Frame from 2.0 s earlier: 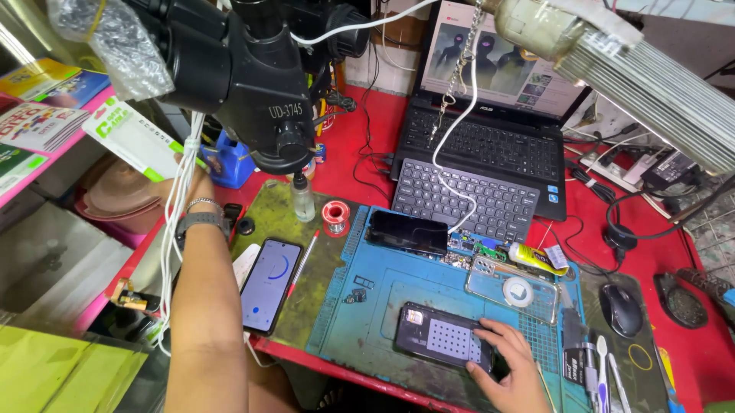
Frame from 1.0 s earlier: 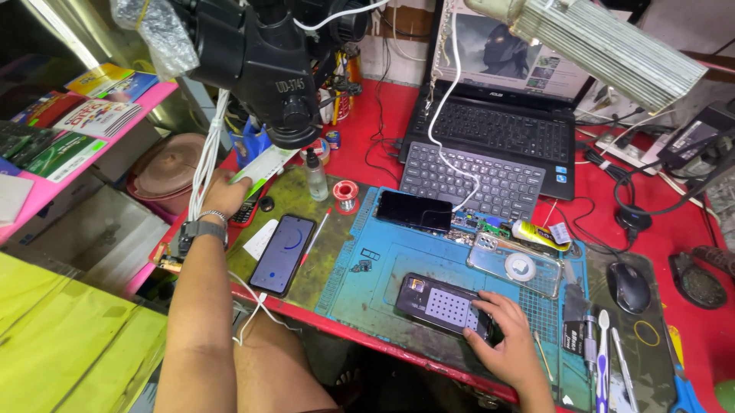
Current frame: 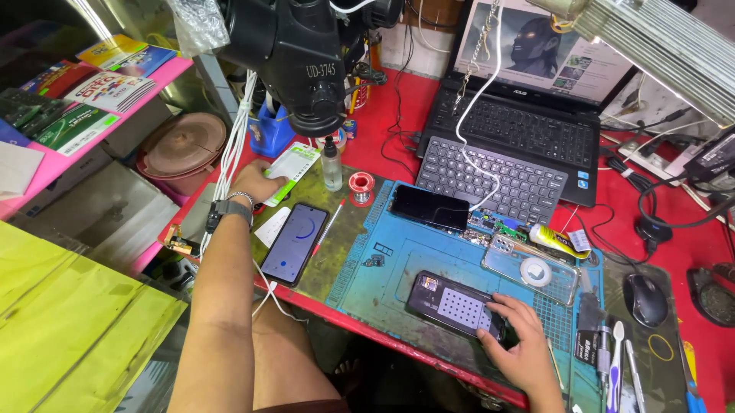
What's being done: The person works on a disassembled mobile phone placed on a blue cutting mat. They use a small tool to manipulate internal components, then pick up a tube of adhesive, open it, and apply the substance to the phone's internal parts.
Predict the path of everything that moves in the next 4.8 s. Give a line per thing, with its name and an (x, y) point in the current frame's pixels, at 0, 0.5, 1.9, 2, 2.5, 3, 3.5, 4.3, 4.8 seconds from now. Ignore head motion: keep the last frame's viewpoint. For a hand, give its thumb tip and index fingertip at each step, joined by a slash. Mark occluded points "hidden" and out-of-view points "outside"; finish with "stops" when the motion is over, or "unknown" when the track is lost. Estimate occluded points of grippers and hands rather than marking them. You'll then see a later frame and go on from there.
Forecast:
white and green flat package: (291, 171) (294, 180) (292, 162) stops
left hand: (286, 178)/(269, 166) (299, 181)/(282, 177) (286, 175)/(264, 172) (288, 172)/(266, 176) (290, 170)/(274, 159) (296, 175)/(270, 167) (299, 168)/(265, 160) (301, 179)/(272, 167) (291, 176)/(269, 164)

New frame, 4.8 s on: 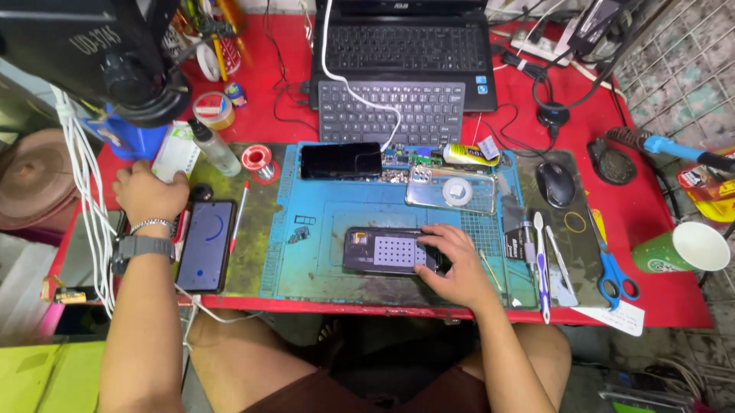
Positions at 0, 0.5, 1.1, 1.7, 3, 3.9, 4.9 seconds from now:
white and green flat package: (177, 151) (172, 166) stops
left hand: (179, 175)/(147, 169) (297, 241)/(292, 229) (303, 242)/(302, 240) (289, 244)/(292, 235) (293, 248)/(293, 253) (389, 147)/(392, 145) (340, 183)/(343, 140)

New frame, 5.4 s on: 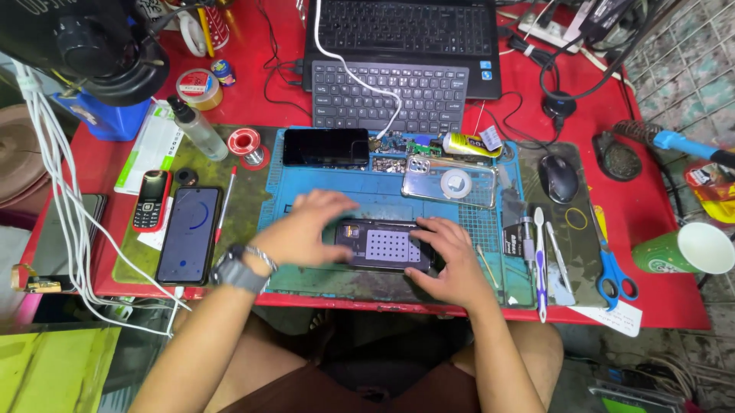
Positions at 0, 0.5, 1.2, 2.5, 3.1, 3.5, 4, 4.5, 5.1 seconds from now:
yellow adhesive tube: (472, 145) (472, 145) (472, 145) (473, 145) (508, 174) (400, 366) (383, 381) stops
left hand: (349, 256)/(354, 208) (350, 277)/(352, 230) (358, 271)/(354, 228) (358, 267)/(355, 229) (355, 271)/(350, 227) (411, 376)/(404, 363) (391, 352)/(392, 347) (390, 343)/(379, 360) (392, 343)/(390, 356)
right hand: (407, 273)/(409, 236) (412, 266)/(415, 232) (518, 132)/(515, 132) (492, 136)/(502, 151) (554, 168)/(541, 183) (420, 362)/(416, 370) (399, 358)/(393, 353) (400, 343)/(407, 359) (397, 343)/(412, 363)

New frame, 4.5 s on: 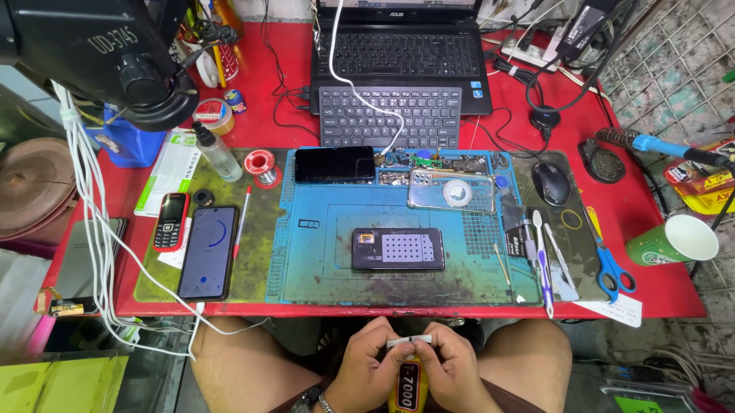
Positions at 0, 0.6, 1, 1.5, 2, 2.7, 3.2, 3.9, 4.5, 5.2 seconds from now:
yellow adhesive tube: (409, 381) (412, 376) (411, 369) (403, 363) (407, 370) (403, 368) (406, 368) (406, 371) (403, 377) (412, 375)
left hand: (410, 340)/(399, 358) (411, 340)/(410, 353) (412, 341)/(391, 360) (404, 339)/(376, 358) (407, 341)/(400, 356) (401, 339)/(379, 356) (406, 340)/(403, 355) (403, 351)/(400, 361) (400, 358)/(406, 363) (397, 356)/(390, 369)
right hand: (418, 341)/(425, 357) (415, 341)/(431, 360) (419, 341)/(414, 347) (408, 351)/(412, 359) (412, 343)/(417, 357) (409, 347)/(401, 341) (415, 346)/(413, 352) (417, 352)/(433, 368) (409, 368)/(413, 364) (417, 357)/(413, 357)

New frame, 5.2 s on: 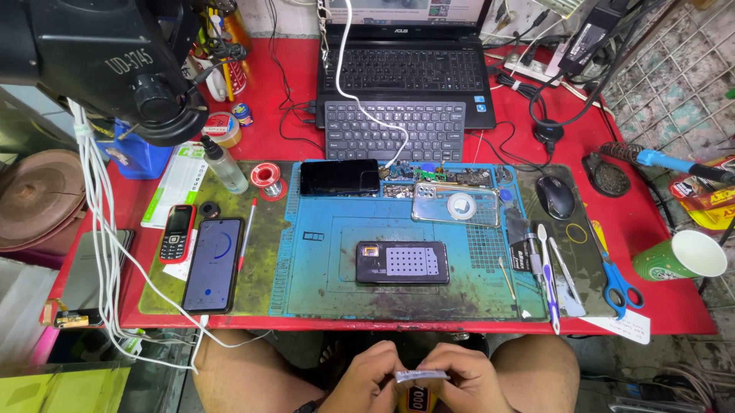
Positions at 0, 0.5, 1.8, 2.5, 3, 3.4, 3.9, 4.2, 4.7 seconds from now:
yellow adhesive tube: (418, 392) (418, 387) (421, 392) (416, 396) (413, 391) (408, 388) (403, 391) (407, 390) (415, 389)
left hand: (403, 371)/(396, 385) (415, 365)/(404, 377) (417, 374)/(414, 376) (411, 375)/(411, 376) (404, 366)/(408, 367) (401, 360)/(409, 357) (390, 373)/(403, 369) (396, 372)/(417, 367) (411, 367)/(401, 365)
right hand: (423, 373)/(419, 373) (420, 363)/(420, 365) (422, 377)/(423, 377) (416, 380)/(413, 377) (410, 377)/(407, 359) (425, 383)/(414, 360) (420, 393)/(410, 346) (413, 370)/(405, 361) (417, 363)/(411, 352)

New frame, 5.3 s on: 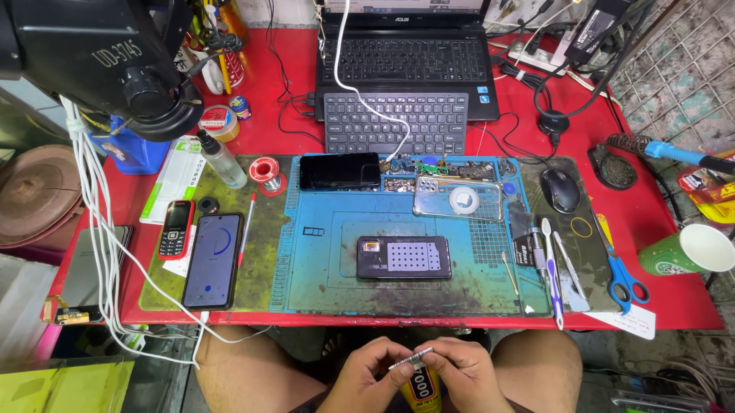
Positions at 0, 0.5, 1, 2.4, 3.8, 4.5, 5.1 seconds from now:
yellow adhesive tube: (420, 383) (425, 390) (418, 375) (418, 381) (411, 373) (398, 384) (400, 382)
left hand: (413, 362)/(415, 360) (410, 371)/(419, 372) (406, 359)/(410, 359) (404, 387)/(417, 379) (395, 349)/(382, 362) (390, 353)/(395, 352) (396, 354)/(402, 356)
right hand: (425, 354)/(417, 355) (421, 362)/(412, 363) (414, 355)/(412, 353) (413, 364)/(401, 365) (422, 341)/(421, 347) (411, 363)/(405, 342) (409, 355)/(406, 356)

